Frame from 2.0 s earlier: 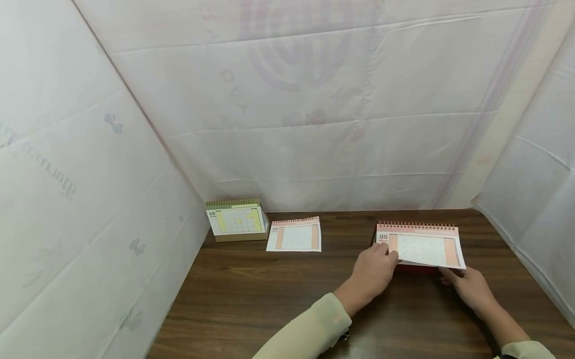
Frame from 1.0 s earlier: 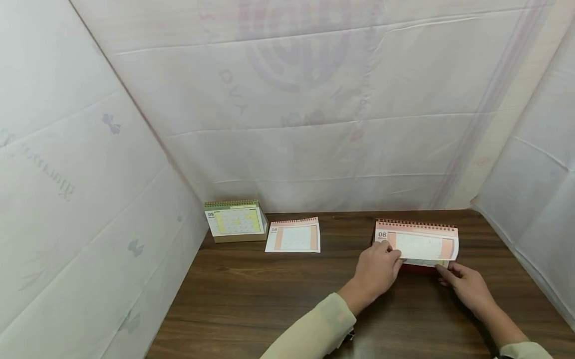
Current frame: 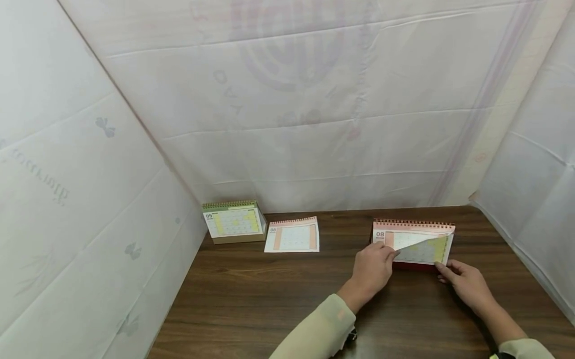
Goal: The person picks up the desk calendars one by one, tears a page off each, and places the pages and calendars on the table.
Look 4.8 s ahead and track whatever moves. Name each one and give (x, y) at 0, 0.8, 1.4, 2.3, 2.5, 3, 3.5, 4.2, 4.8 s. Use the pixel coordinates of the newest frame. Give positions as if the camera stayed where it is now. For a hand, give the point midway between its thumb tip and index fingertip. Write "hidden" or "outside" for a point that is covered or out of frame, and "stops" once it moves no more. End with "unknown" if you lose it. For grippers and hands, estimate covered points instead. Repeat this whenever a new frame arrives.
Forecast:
left hand: (390, 256) (383, 252) (385, 251) (401, 247) (402, 246) (400, 245) (397, 246) (393, 243) (400, 242)

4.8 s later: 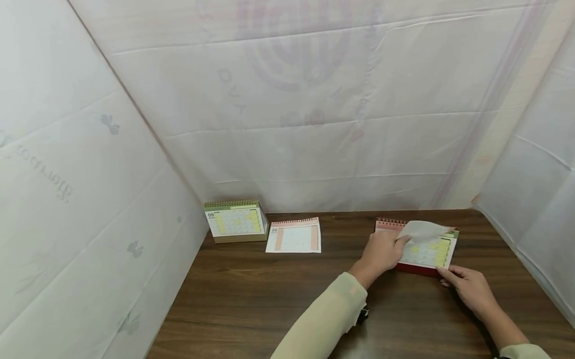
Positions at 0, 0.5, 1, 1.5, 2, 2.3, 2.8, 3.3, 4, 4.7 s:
large pink and white calendar page: (414, 232) (417, 233) (415, 233) (416, 230) (415, 233) (418, 238) (415, 237) (414, 231) (408, 226) (400, 224)
left hand: (402, 244) (416, 248) (416, 234) (409, 237) (410, 242) (410, 248) (401, 248) (397, 243) (392, 237) (386, 235)

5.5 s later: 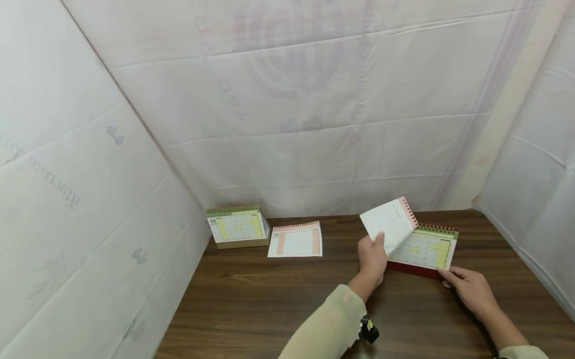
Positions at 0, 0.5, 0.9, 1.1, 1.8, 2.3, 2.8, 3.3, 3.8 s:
large pink and white calendar page: (389, 222) (402, 231) (413, 248) (413, 244) (407, 236) (403, 228) (398, 217) (394, 213) (389, 212)
left hand: (380, 233) (392, 241) (381, 246) (381, 244) (381, 241) (381, 237) (378, 239) (375, 234) (373, 232)

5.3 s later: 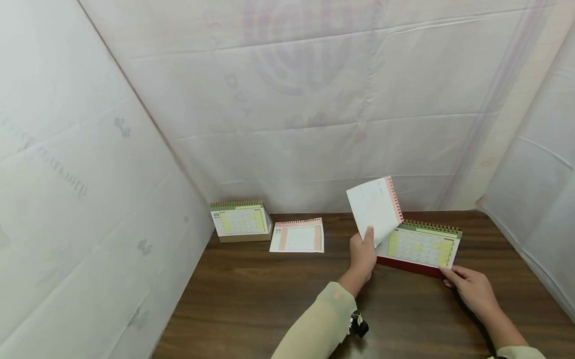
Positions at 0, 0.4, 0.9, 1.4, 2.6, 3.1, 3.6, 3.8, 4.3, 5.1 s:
large pink and white calendar page: (375, 208) (369, 209) (360, 214) (358, 217) (413, 222) (399, 211) (378, 196) (374, 197) (367, 199) (365, 211)
left hand: (370, 229) (365, 229) (359, 227) (360, 228) (392, 232) (378, 225) (366, 218) (363, 219) (361, 224) (346, 236)

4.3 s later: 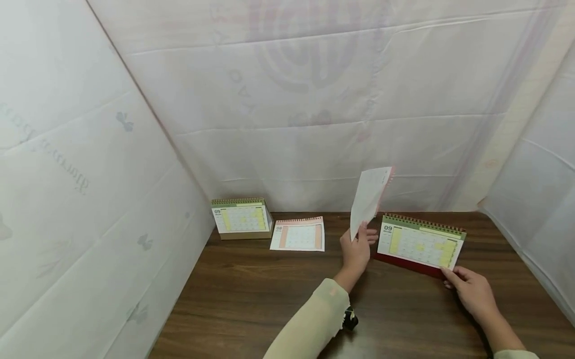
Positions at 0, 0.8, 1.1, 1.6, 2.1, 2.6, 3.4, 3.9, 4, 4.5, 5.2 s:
large desk calendar with red base: (421, 245) (423, 245) (429, 244) (436, 241) (447, 235) (453, 226) (455, 218) stops
large pink and white calendar page: (369, 198) (367, 210) (368, 218) (363, 224) (370, 246) (373, 257) (374, 261) (373, 259) (372, 259) (373, 259) (379, 261)
left hand: (363, 224) (347, 235) (341, 236) (332, 239) (340, 250) (338, 256) (339, 258) (338, 259) (339, 259) (339, 258) (343, 258)
right hand: (439, 273) (444, 265) (450, 263) (461, 259) (472, 254) (478, 245) unknown

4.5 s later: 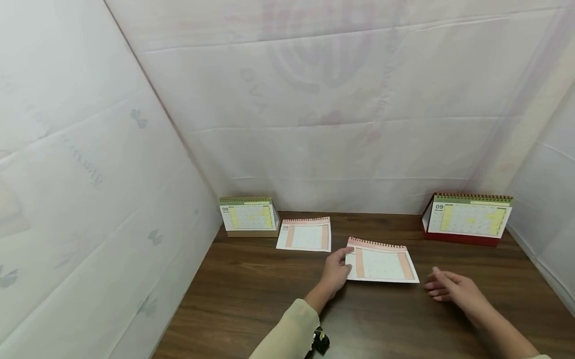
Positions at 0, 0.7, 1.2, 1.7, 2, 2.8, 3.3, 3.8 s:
large pink and white calendar page: (381, 261) (386, 264) (388, 256) (381, 243) (379, 235) stops
left hand: (346, 259) (350, 260) (351, 262) (351, 259) (348, 252) (346, 249) stops
right hand: (427, 275) (411, 291) (411, 286) (404, 267) (401, 258) (401, 253) stops

